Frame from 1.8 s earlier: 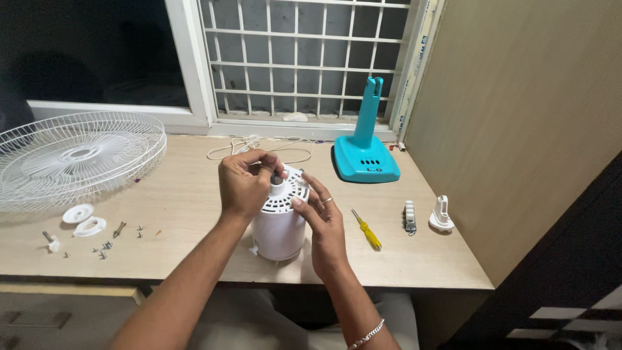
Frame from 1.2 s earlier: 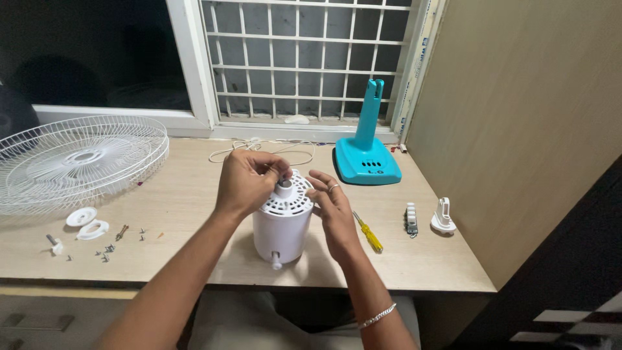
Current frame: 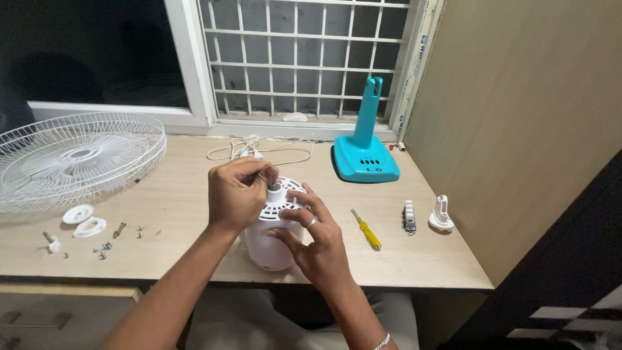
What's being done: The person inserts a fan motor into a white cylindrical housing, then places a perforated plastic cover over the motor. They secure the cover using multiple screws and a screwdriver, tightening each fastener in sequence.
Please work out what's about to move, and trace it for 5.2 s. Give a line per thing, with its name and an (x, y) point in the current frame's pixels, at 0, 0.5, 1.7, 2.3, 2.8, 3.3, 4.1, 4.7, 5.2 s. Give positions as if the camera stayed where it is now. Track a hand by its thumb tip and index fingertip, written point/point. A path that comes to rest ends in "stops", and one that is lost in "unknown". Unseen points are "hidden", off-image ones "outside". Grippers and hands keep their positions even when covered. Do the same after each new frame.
left hand: (268, 168)/(277, 171) (273, 172)/(282, 167) (278, 168)/(281, 165) (273, 176)/(275, 173) (269, 177)/(269, 176) (263, 178)/(267, 178) (277, 175)/(272, 181) (275, 173)/(273, 177) (284, 171)/(272, 176)
right hand: (272, 236)/(282, 217) (307, 219)/(304, 195) (265, 237)/(282, 199) (263, 247)/(275, 223) (260, 249)/(269, 223) (259, 247)/(261, 224) (279, 240)/(284, 213) (290, 222)/(292, 206) (297, 215)/(301, 196)

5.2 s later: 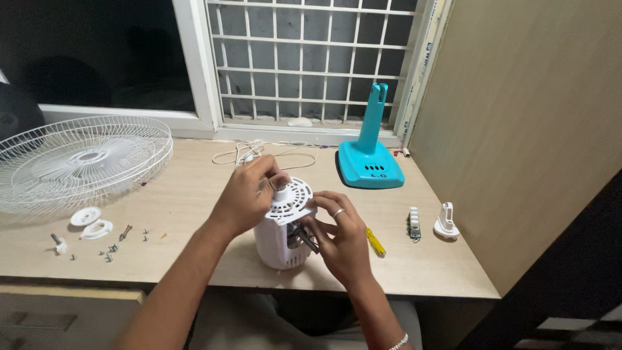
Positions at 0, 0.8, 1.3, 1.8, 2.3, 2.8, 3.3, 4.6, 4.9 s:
white fan motor housing with perforated cover: (285, 222) (287, 220) (283, 219) (285, 218) (286, 215) (284, 216) (286, 215) (284, 205) (281, 206)
left hand: (289, 176)/(277, 180) (290, 180)/(295, 186) (276, 218)/(264, 172) (304, 237)/(253, 177) (309, 244)/(263, 186) (303, 247)/(274, 201) (303, 250)/(275, 204) (284, 234)/(263, 191) (280, 235)/(262, 195)
right hand: (302, 220)/(306, 201) (289, 230)/(298, 219) (292, 239)/(319, 195) (315, 230)/(334, 204) (349, 238)/(353, 233) (347, 228)/(353, 223) (341, 215)/(328, 211) (313, 215)/(303, 208) (309, 214)/(305, 204)

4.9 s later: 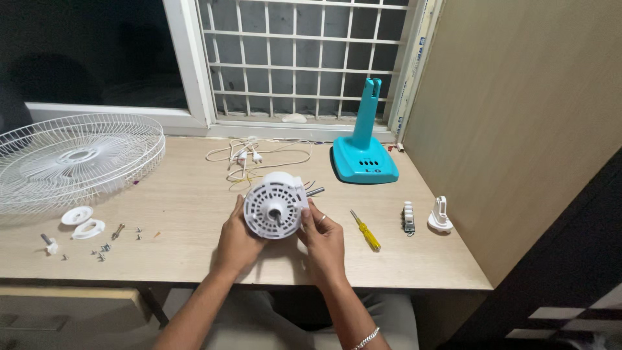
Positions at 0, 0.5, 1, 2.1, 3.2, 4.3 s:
white fan motor housing with perforated cover: (276, 204) (279, 203) (293, 201) (297, 202) (297, 202) (292, 201)
left hand: (275, 233)/(257, 193) (259, 236)/(251, 189) (258, 236)/(251, 212) (141, 235)/(134, 230) (253, 234)/(253, 246) (297, 247)/(305, 235)
right hand: (304, 212)/(300, 202) (304, 213)/(301, 205) (309, 229)/(312, 222) (236, 257)/(239, 256) (253, 244)/(253, 239) (322, 224)/(314, 224)

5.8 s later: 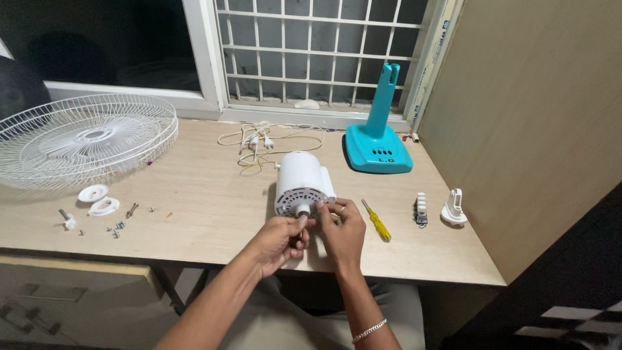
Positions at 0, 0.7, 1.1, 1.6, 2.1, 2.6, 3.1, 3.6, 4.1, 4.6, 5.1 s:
white fan motor housing with perforated cover: (302, 186) (303, 184) (303, 186) (300, 184) (300, 177) (301, 148) (299, 151) (302, 153) (306, 155) (306, 141) (298, 140)
left hand: (304, 217)/(313, 225) (306, 215)/(309, 226) (314, 224)/(311, 228) (297, 218)/(289, 212) (308, 207)/(312, 190) (303, 133)/(299, 131) (297, 133)/(300, 139) (304, 133)/(302, 137) (312, 138)/(305, 140) (307, 131)/(305, 131) (307, 130)/(302, 134)
right hand: (321, 204)/(323, 206) (319, 207)/(321, 205) (320, 205)/(319, 204) (320, 204)/(318, 203) (318, 197)/(315, 198) (328, 149)/(322, 151) (329, 137)/(323, 137) (324, 137)/(320, 136) (329, 140)/(327, 133) (332, 146)/(328, 141) (324, 156)/(321, 151)

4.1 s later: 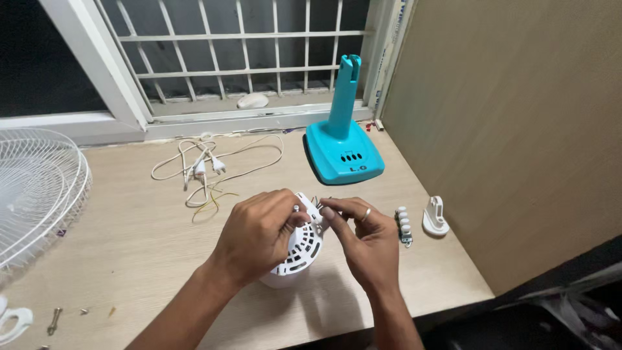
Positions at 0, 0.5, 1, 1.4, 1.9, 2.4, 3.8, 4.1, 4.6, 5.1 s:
white fan motor housing with perforated cover: (291, 245) (291, 238) (280, 244) (283, 241) (287, 215) (290, 205) (296, 212) (299, 215) (304, 210) (305, 207)
yellow screwdriver: (365, 282) (365, 282) (365, 282) (365, 282) hidden hidden (357, 267) (362, 269) (383, 277) (348, 240)
small metal screw: hidden hidden (302, 250) (302, 252) (303, 225) hidden hidden hidden hidden hidden
left hand: (302, 218)/(292, 219) (296, 212)/(293, 212) (296, 218)/(288, 222) (301, 219)/(289, 226) (288, 203)/(288, 205) (296, 194)/(292, 199) (307, 205)/(295, 214) (311, 213)/(305, 219) (312, 203)/(307, 212) (317, 198)/(307, 208)
right hand: (325, 215)/(323, 202) (328, 228)/(324, 217) (314, 247)/(311, 237) (313, 254)/(306, 246) (316, 230)/(311, 223) (316, 231)/(303, 213) (339, 268)/(364, 262) (360, 266)/(361, 250) (357, 269)/(363, 252) (335, 234)/(358, 215)

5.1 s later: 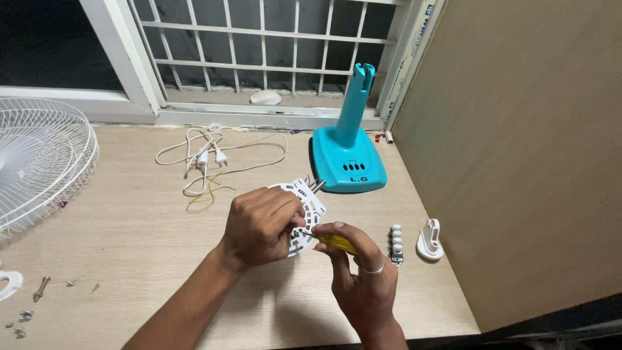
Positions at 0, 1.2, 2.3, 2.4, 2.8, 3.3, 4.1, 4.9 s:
yellow screwdriver: (336, 242) (319, 238) (316, 233) (312, 232) (319, 231) (314, 236) (318, 241) (319, 224)
right hand: (322, 242)/(340, 223) (311, 242)/(322, 220) (314, 240)/(314, 218) (315, 236)/(319, 220) (312, 238)/(322, 209) (312, 241)/(321, 217) (315, 243)/(317, 221) (318, 227)/(315, 205)

